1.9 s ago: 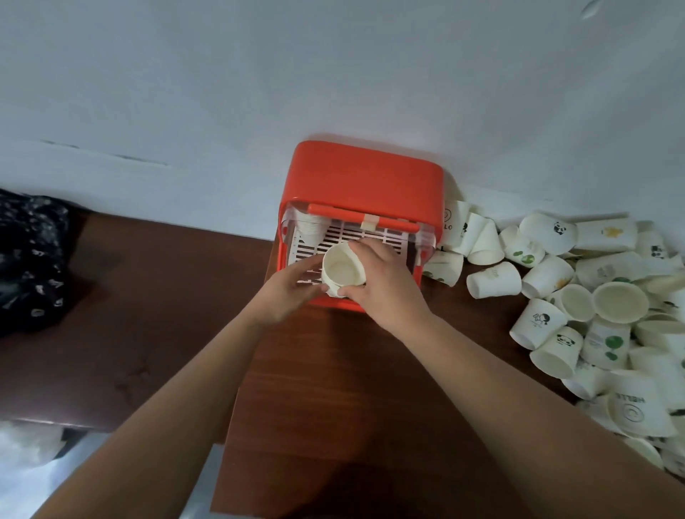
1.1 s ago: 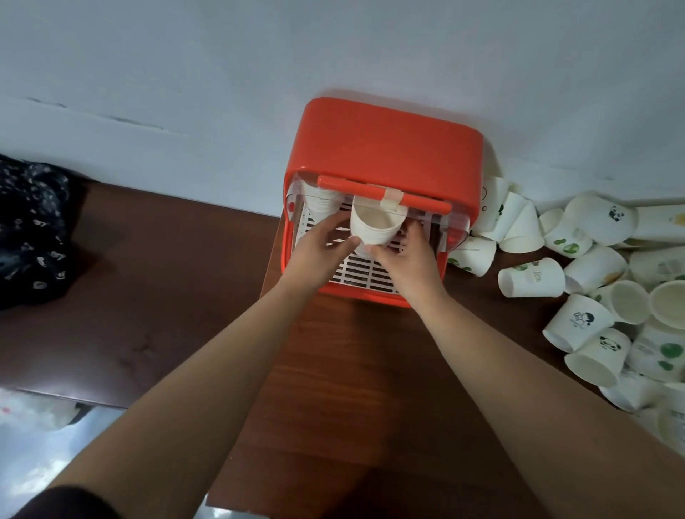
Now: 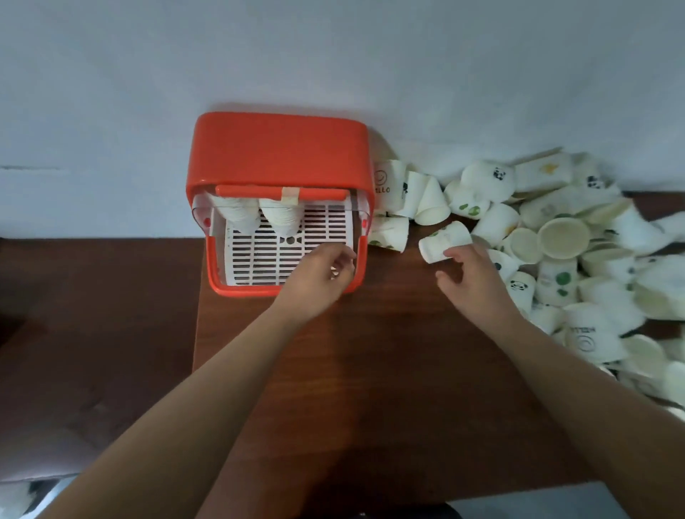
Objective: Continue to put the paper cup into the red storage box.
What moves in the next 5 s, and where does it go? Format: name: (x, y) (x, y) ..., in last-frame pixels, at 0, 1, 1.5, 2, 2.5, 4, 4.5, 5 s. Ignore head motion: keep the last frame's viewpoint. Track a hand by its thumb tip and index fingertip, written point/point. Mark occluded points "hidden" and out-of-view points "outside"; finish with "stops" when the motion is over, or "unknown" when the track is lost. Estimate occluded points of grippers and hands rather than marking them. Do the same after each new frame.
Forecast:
paper cup with green print: (389, 233) (408, 259) (311, 257) (329, 254) (325, 272) hidden hidden hidden
paper cup with green globes: (445, 243) (454, 251) (411, 279) (400, 271) (348, 251) (327, 257) stops
white paper cup: hidden (623, 433) (623, 433) (623, 433) (623, 433) (623, 433) (619, 428) (659, 427)
left hand: (347, 268)/(354, 261) (417, 275)/(402, 237) (325, 268)/(295, 237) (336, 278)/(322, 235) (314, 274)/(314, 248) (537, 368)/(539, 347) (604, 411)/(626, 373) (621, 420)/(620, 366)
right hand: (439, 275)/(445, 256) (470, 255)/(472, 256) (423, 275)/(422, 269) (408, 269)/(428, 245) (343, 266)/(364, 228) (627, 410)/(647, 386) (616, 464)/(630, 414) (660, 449)/(671, 400)

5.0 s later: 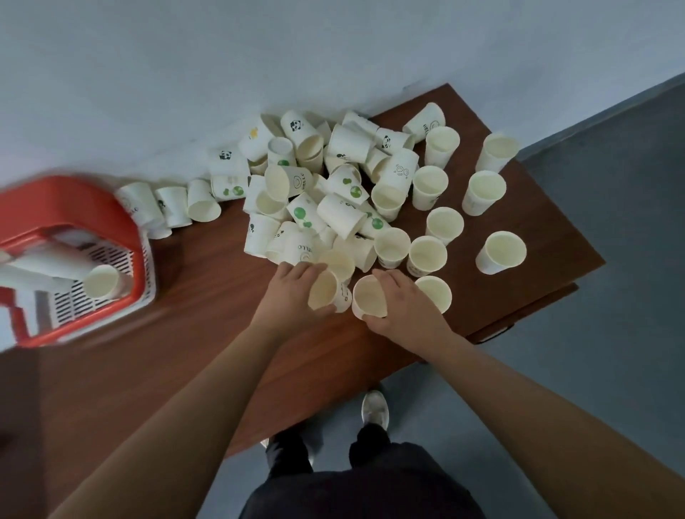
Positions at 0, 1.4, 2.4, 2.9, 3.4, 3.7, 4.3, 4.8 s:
white paper cup with small print: (329, 291) (106, 286) hidden hidden hidden hidden hidden hidden
white paper cup: (369, 297) (78, 259) (98, 284) stops
HELLO smiley paper cup: (300, 248) (300, 248) (300, 248) (267, 306) (266, 287) (246, 278) (136, 301) (17, 286)
white paper cup with dark lettering: hidden (337, 268) (337, 268) (337, 268) (337, 268) (336, 267) (254, 271) (120, 251)
left hand: (333, 307)/(324, 263) (110, 304)/(87, 267) (116, 323)/(120, 315) (253, 337)/(268, 303) (265, 303)/(256, 264) (253, 286)/(231, 251) (155, 305)/(126, 278) (50, 285)/(14, 271)
right hand: (363, 315)/(374, 271) (75, 276)/(82, 234) (179, 287)/(194, 266) (281, 325)/(280, 285) (283, 281)/(281, 287) (314, 276)/(344, 243) (234, 287)/(248, 245) (95, 267)/(112, 226)

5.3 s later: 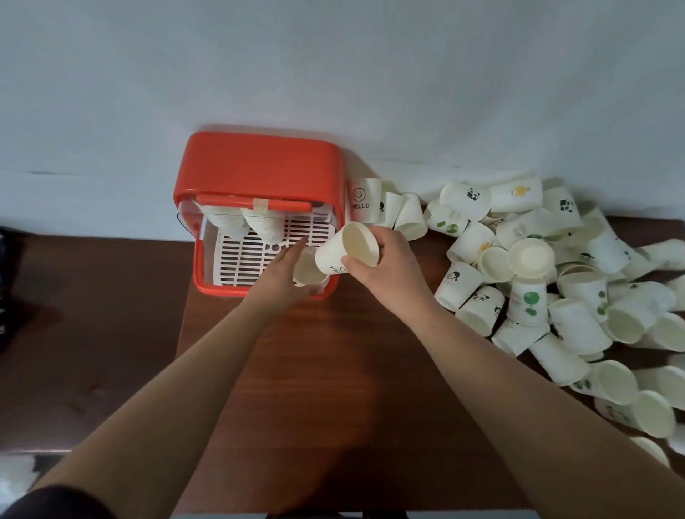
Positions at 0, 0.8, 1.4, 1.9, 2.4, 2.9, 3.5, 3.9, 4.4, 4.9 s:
white paper cup with dark lettering: (347, 249) (307, 264) (325, 273) (325, 273) (325, 273) (325, 273) hidden hidden hidden hidden
paper cup with black cartoon: (458, 286) (458, 286) (458, 286) (464, 285) (451, 311) (322, 263) (306, 256) (307, 264) hidden hidden
paper cup with green tree print: (528, 302) (528, 302) (528, 302) (523, 299) (507, 293) (439, 296) (377, 300) (351, 296) (301, 276) (303, 258)
left hand: (322, 292)/(305, 240) (289, 264)/(293, 248) (446, 323)/(441, 307) (475, 298)/(448, 277) (469, 318)/(428, 274) (339, 288)/(304, 238) (315, 288)/(288, 231) (307, 273)/(286, 239) (282, 283)/(283, 252) (284, 253)/(286, 232)
right hand: (341, 261)/(359, 231) (298, 283)/(316, 244) (543, 351)/(554, 329) (542, 302)/(559, 291) (517, 298)/(538, 289) (451, 281)/(450, 275) (373, 281)/(388, 275) (344, 275)/(355, 273) (318, 267)/(316, 266) (294, 275)/(307, 233)

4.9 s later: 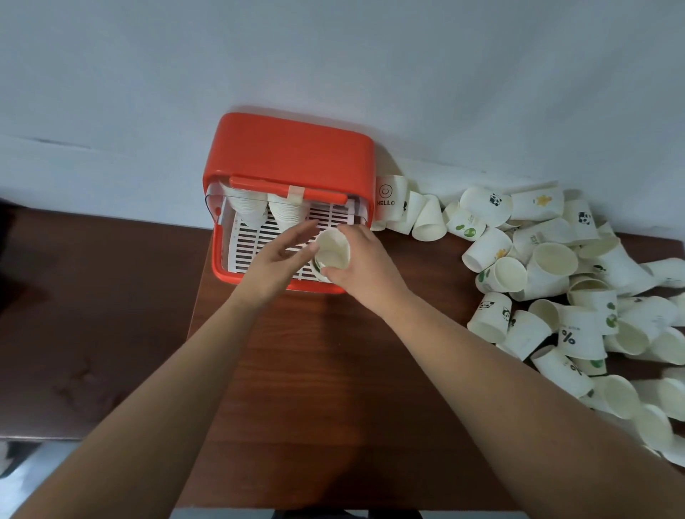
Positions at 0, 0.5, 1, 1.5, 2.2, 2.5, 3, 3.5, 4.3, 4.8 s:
paper cup with green spots: (503, 276) (503, 276) (503, 276) (513, 277) (435, 270) (337, 256) (337, 259) (327, 269) hidden hidden
white paper cup with faint print: (552, 263) (552, 263) (552, 263) (552, 260) (522, 278) (446, 283) (404, 277) (339, 245) (330, 256) (330, 256)
left hand: (317, 244)/(318, 223) (321, 264)/(319, 236) (444, 286)/(443, 272) (519, 296)/(513, 255) (440, 280)/(415, 240) (349, 259)/(308, 226) (348, 274)/(329, 231) (317, 238)/(315, 221) (403, 314)/(404, 304) (497, 309)/(475, 297)
right hand: (323, 267)/(338, 225) (328, 279)/(337, 239) (522, 293)/(529, 270) (549, 278)/(567, 250) (524, 288)/(534, 244) (445, 297)/(453, 255) (406, 290)/(414, 256) (335, 264)/(350, 223) (494, 313)/(505, 307) (537, 332)/(561, 334)

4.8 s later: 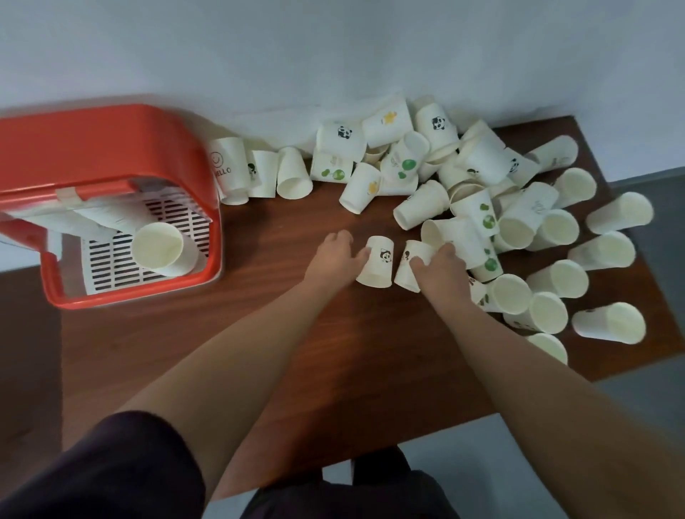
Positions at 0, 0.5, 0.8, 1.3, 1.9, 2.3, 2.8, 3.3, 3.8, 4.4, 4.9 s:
panda paper cup: (376, 262) (352, 253) (278, 244) (87, 251) (154, 247) (124, 268) hidden hidden hidden hidden hidden
paper cup with small black motif: (413, 265) (386, 259) (333, 241) (227, 240) (222, 232) (136, 227) (141, 229) (156, 242) stops
paper cup with percent sign: (477, 292) (477, 292) (477, 292) (477, 292) (477, 292) (477, 292) (477, 292) (477, 292) (477, 292) (477, 292) (457, 306)
left hand: (368, 246)/(351, 240) (364, 258)/(346, 237) (277, 245)/(262, 245) (94, 258)/(66, 234) (177, 260)/(153, 216) (95, 223)/(105, 200) (117, 246)/(110, 209) (137, 255)/(123, 221) (215, 309)/(218, 304) (467, 314)/(467, 280) (452, 315)/(463, 284)
right hand: (415, 257)/(444, 250) (385, 253)/(398, 255) (329, 233)/(343, 231) (209, 239)/(238, 225) (205, 232)/(231, 214) (131, 247)/(140, 191) (143, 254)/(146, 216) (154, 253)/(164, 220) (343, 301)/(352, 275) (528, 329)/(545, 299) (495, 312)/(512, 282)

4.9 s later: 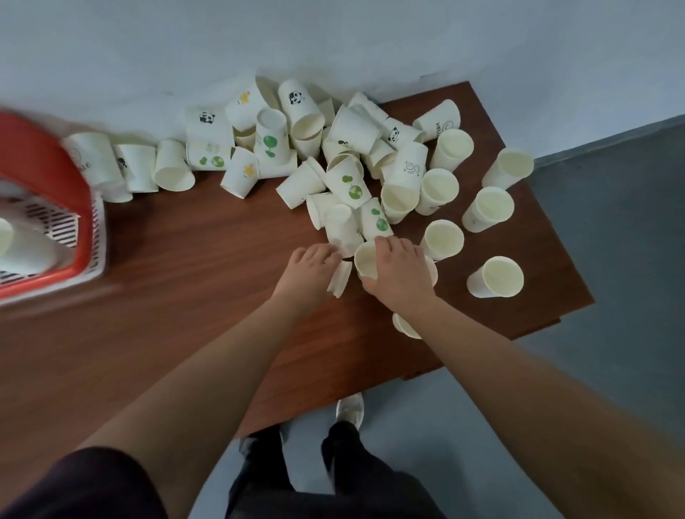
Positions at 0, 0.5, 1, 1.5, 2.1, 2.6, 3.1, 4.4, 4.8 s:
paper cup with percent sign: (337, 277) (250, 277) outside outside outside hidden hidden hidden hidden
paper cup with green leaf print: (367, 260) (315, 249) (91, 247) (22, 219) outside outside stops
panda paper cup: (208, 125) (208, 125) (208, 125) (208, 125) (208, 125) (208, 125) (208, 125) (146, 152) (127, 218)
paper cup with yellow print: (241, 172) (241, 172) (241, 172) (241, 172) (241, 172) (241, 172) (241, 172) (232, 177) (211, 225)
left hand: (329, 285)/(339, 254) (261, 278)/(237, 249) outside outside outside outside (45, 259)/(49, 255) (146, 155)/(129, 161) (112, 214)/(127, 224)
right hand: (363, 277)/(380, 246) (308, 263)/(327, 222) (76, 265)/(89, 208) outside/(19, 182) outside outside (151, 241)/(169, 211) (220, 166)/(235, 147) (190, 213)/(206, 198)

